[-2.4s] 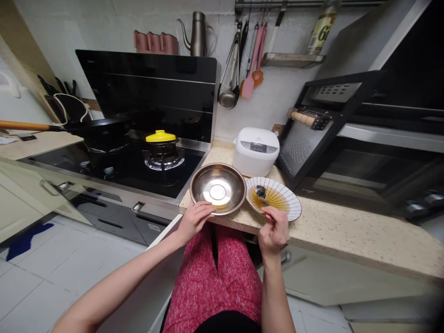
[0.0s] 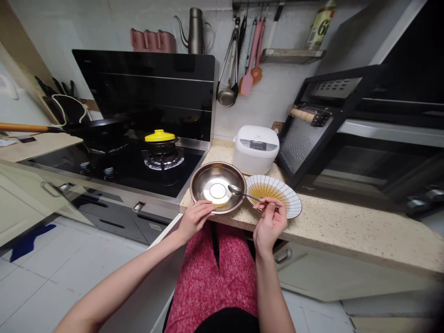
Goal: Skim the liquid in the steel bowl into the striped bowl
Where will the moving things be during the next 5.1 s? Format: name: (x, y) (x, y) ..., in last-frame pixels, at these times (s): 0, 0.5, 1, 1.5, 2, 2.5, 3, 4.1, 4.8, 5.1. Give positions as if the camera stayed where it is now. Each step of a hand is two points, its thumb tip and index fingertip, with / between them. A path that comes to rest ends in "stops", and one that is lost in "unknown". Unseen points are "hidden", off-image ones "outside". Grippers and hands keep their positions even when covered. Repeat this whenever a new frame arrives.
metal spoon: (245, 195) (269, 197) (269, 199) (260, 198) (232, 204) (228, 205) (227, 206) (235, 202) (238, 200) (240, 200)
right hand: (272, 201)/(267, 202) (294, 207)/(287, 207) (275, 213)/(269, 209) (280, 216)/(273, 214) (246, 207)/(240, 209) (244, 205)/(239, 207) (244, 204)/(240, 206) (258, 206)/(253, 207) (262, 206)/(257, 207) (263, 205)/(258, 206)

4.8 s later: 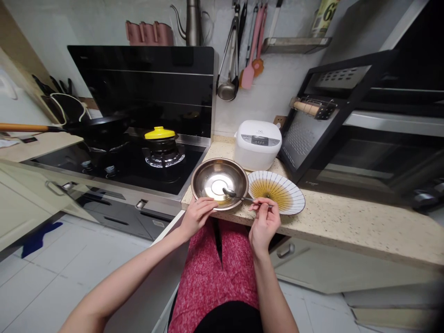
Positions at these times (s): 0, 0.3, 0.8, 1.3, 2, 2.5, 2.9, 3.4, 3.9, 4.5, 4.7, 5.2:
metal spoon: (240, 197) (242, 197) (251, 192) (274, 196) (272, 196) (243, 199) (234, 200) (231, 203) (228, 203) (236, 196) (239, 194) (256, 188)
right hand: (265, 202)/(260, 203) (266, 201)/(260, 202) (279, 199)/(273, 201) (305, 206)/(299, 207) (273, 209)/(269, 206) (264, 209)/(257, 209) (252, 206)/(246, 208) (248, 205)/(242, 207) (248, 203)/(243, 206) (259, 201)/(253, 202) (262, 199)/(257, 201) (286, 194)/(280, 196)

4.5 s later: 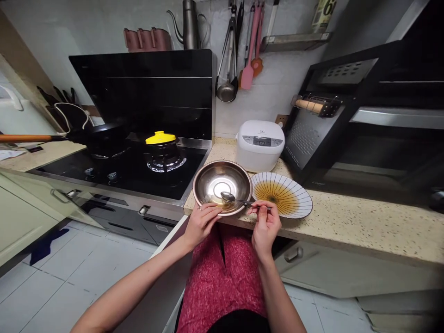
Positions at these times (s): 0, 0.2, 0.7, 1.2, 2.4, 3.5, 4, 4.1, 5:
metal spoon: (239, 201) (242, 199) (260, 191) (283, 199) (237, 206) (232, 204) (241, 200) (243, 199) (281, 195)
right hand: (263, 205)/(258, 206) (266, 203)/(261, 205) (292, 197)/(285, 199) (305, 210)/(296, 209) (255, 208)/(249, 210) (256, 207)/(251, 208) (266, 203)/(261, 205) (269, 203)/(263, 204) (307, 204)/(299, 203)

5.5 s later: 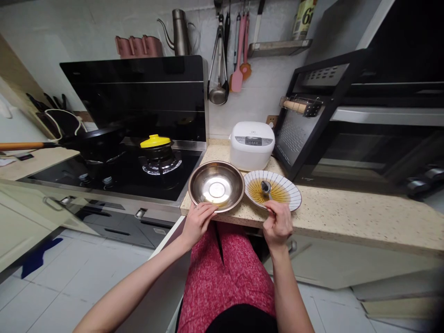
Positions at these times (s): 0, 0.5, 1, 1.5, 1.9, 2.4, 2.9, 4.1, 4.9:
metal spoon: (268, 194) (238, 201) (228, 203) (226, 204) (228, 200) (241, 193) (263, 189) (244, 197) (228, 203)
right hand: (269, 208)/(263, 207) (258, 206)/(251, 208) (243, 203)/(238, 207) (243, 202)/(238, 205) (250, 201)/(245, 203) (265, 196)/(259, 198) (292, 195)/(285, 196) (268, 205)/(261, 206) (244, 203)/(240, 205)

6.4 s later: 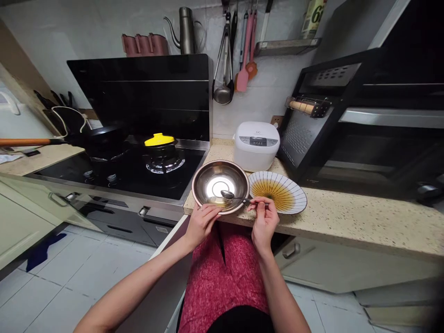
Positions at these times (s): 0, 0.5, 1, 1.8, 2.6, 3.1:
metal spoon: (239, 198) (257, 189) (277, 195) (272, 195) (228, 207) (226, 208)
right hand: (261, 201)/(255, 202) (287, 194)/(282, 195) (298, 203)/(291, 203) (286, 212)/(279, 210) (239, 213)/(234, 215) (235, 215)/(233, 214)

